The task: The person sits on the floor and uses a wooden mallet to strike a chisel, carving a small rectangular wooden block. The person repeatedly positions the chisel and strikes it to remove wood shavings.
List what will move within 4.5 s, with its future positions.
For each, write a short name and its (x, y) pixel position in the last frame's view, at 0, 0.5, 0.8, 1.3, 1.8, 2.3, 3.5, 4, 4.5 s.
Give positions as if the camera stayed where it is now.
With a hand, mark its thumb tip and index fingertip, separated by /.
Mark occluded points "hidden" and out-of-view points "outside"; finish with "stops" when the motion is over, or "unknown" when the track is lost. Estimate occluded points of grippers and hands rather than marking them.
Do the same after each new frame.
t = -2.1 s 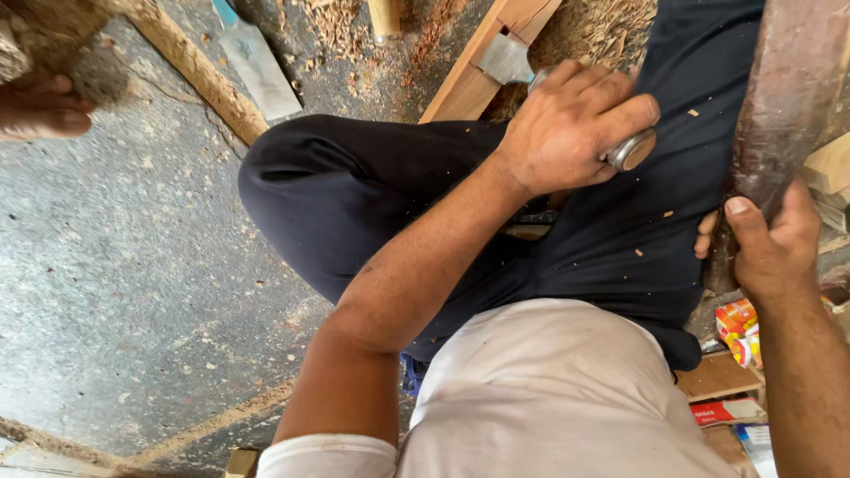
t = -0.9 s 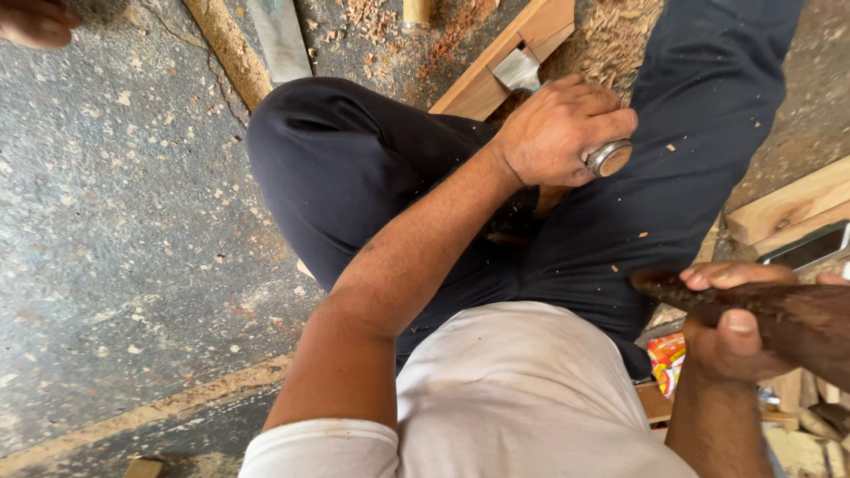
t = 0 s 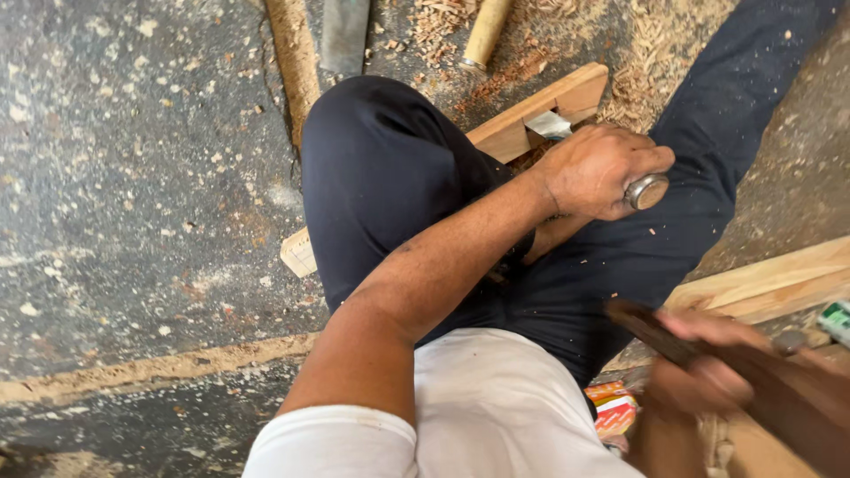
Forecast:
wooden club mallet: (770, 392) (799, 368) outside (696, 264) (658, 277) (665, 275) (677, 216) (686, 200) (694, 178)
wide chisel with dark handle: (598, 159) (596, 147) (586, 136) (575, 137) (593, 195) (595, 169) (614, 149) (607, 136) (603, 127)
left hand: (636, 199)/(649, 168) (626, 177)/(637, 145) (623, 165)/(626, 141) (626, 148)/(628, 130) (635, 254)/(652, 235) (624, 212)/(654, 187) (647, 190)/(677, 152) (652, 174)/(676, 136) (656, 153)/(653, 132)
right hand: (690, 335)/(700, 306) (637, 282)/(663, 276) (718, 328)/(762, 298) (636, 309)/(657, 298) (614, 317)/(635, 309) (619, 314)/(637, 302) (625, 281)/(634, 283) (625, 265)/(641, 255) (640, 252)/(648, 247)

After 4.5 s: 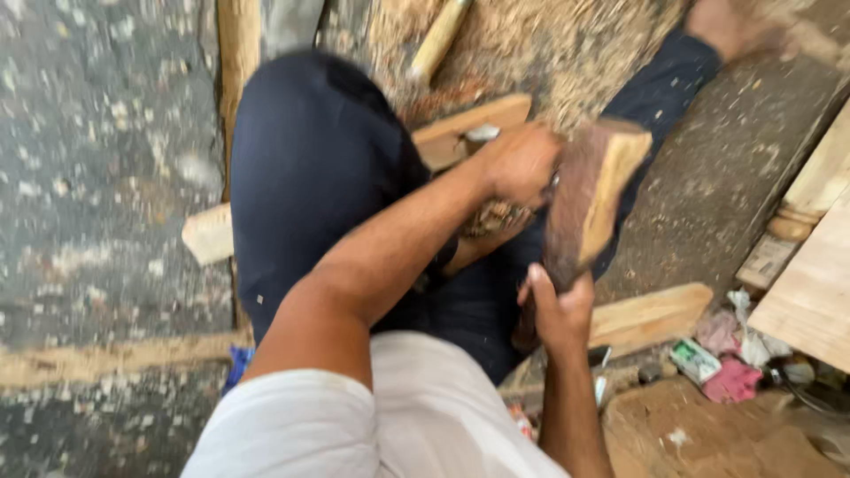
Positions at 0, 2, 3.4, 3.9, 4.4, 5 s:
wooden club mallet: (588, 212) (546, 269) (552, 288) (557, 287) (722, 245) (549, 184)
wide chisel with dark handle: (522, 159) outside (394, 29) stops
narrow chisel with pale wooden handle: (449, 24) (449, 24) (457, 83) (487, 86) (513, 89) hidden
left hand: (562, 187)/(561, 169) outside (507, 70)/(493, 78) unknown
right hand: (544, 271)/(551, 269) (517, 304)/(509, 307) (527, 320)/(517, 317) (533, 316)/(531, 307) (666, 228)/(696, 187) (533, 268)/(555, 240)

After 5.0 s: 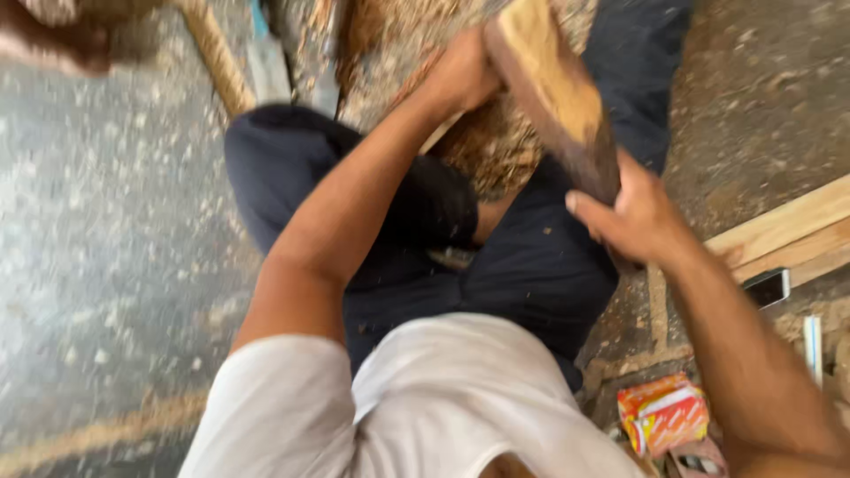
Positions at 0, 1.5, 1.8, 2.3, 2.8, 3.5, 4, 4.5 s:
wooden club mallet: (564, 106) (650, 172) (756, 176) (639, 115) (676, 152) (678, 168) (664, 182) (670, 169)
narrow chisel with pale wooden handle: hidden (436, 43) (480, 88) (482, 80) (470, 93) (533, 26) hidden hidden
left hand: (521, 75)/(517, 36) (471, 13)/(461, 20) (524, 85)/(505, 88) (512, 94)/(515, 73) (504, 97)/(499, 82) (552, 50)/(546, 24) unknown
right hand: (584, 203)/(603, 164) (608, 231)/(610, 227) (649, 253)/(666, 217) (582, 236)/(596, 205) (634, 215)/(634, 214) (640, 234)/(628, 236) (631, 237)/(621, 237) (639, 230)/(627, 230)

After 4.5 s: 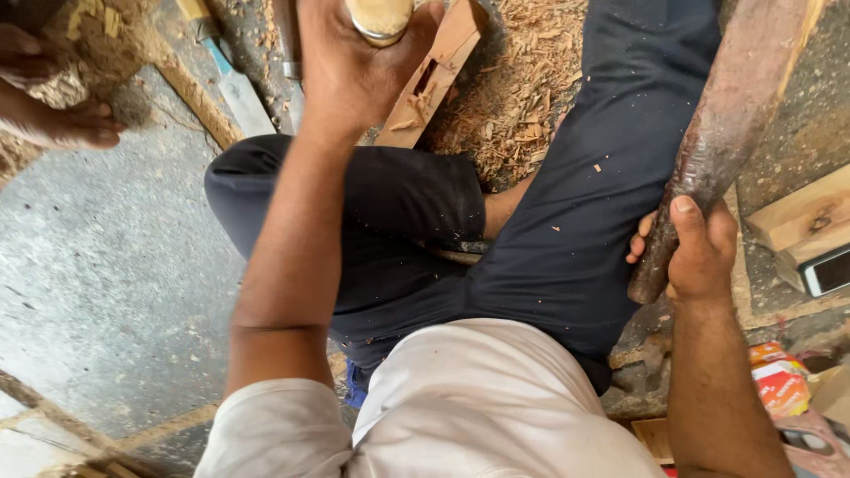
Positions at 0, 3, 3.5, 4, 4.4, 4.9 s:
wooden club mallet: (728, 113) (606, 126) (611, 125) (660, 157) (657, 146) (664, 40)
narrow chisel with pale wooden handle: hidden hidden (370, 58) (365, 54) (432, 74) (507, 36)
right hand: (685, 199)/(674, 196) (605, 207)/(640, 185) (612, 219)/(648, 197) (651, 244)/(695, 244) (648, 239)/(683, 227) (605, 176)/(633, 115)

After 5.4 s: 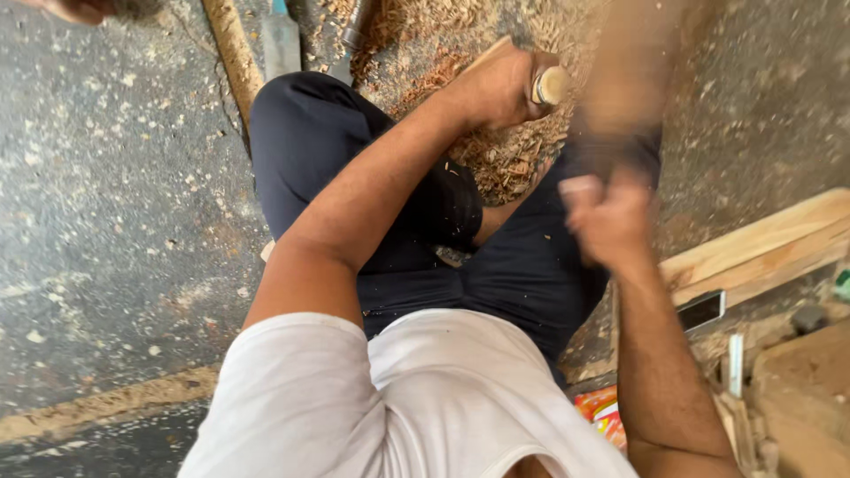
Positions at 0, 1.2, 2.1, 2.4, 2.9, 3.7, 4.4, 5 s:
wooden club mallet: (627, 80) (668, 174) (607, 262) (607, 262) (607, 262) (607, 262) (607, 262) hidden
narrow chisel with pale wooden handle: (534, 89) (516, 52) (419, 226) (482, 138) (528, 132) (534, 153) (537, 165) (536, 43)
left hand: (545, 108)/(551, 81) (547, 58)/(545, 38) (472, 243)/(454, 218) (237, 194)/(192, 164) (253, 230)/(233, 204) (274, 204)/(261, 180) (245, 267)/(241, 244) (579, 75)/(567, 62)
right hand: (607, 187)/(613, 181) (620, 245)/(625, 244) (431, 250)/(446, 209) (463, 178)/(469, 167) (496, 163)/(496, 161) (512, 169)/(512, 157) (515, 182)/(517, 167) (596, 190)/(622, 168)

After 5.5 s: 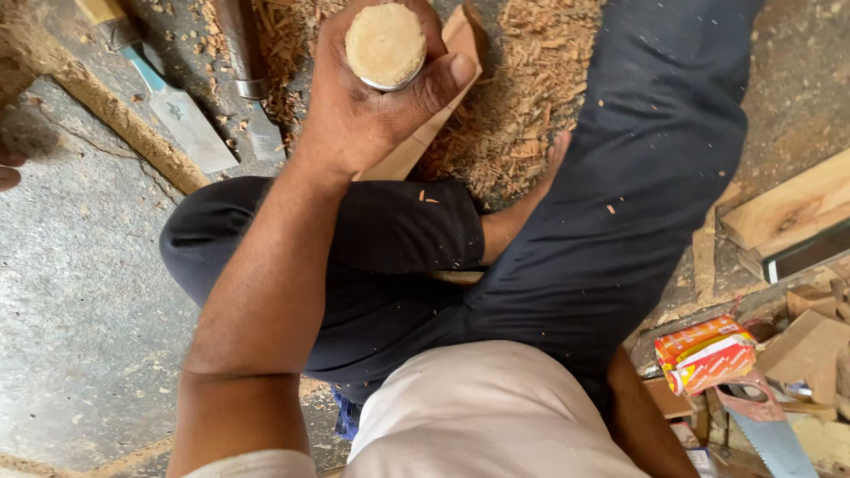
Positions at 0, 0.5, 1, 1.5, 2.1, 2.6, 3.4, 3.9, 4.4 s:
wooden club mallet: hidden (845, 277) (632, 45) hidden hidden (779, 41) (834, 48) (530, 16) hidden
narrow chisel with pale wooden handle: (392, 64) (490, 110) (451, 72) outside (511, 3) (477, 48) (507, 6) (477, 32) (477, 18)
left hand: (467, 74)/(431, 77) (522, 139)/(521, 111) (495, 88)/(500, 51) (537, 36)/outside (549, 22)/outside (517, 78)/(496, 14) (555, 30)/outside (518, 38)/(518, 9) (517, 39)/(516, 16)
right hand: (607, 251)/(627, 246) (784, 284)/(810, 275) (608, 207)/(627, 174) (764, 183)/(805, 122) outside (705, 206)/(707, 185) (736, 206)/(730, 178) (661, 156)/(697, 68) unknown

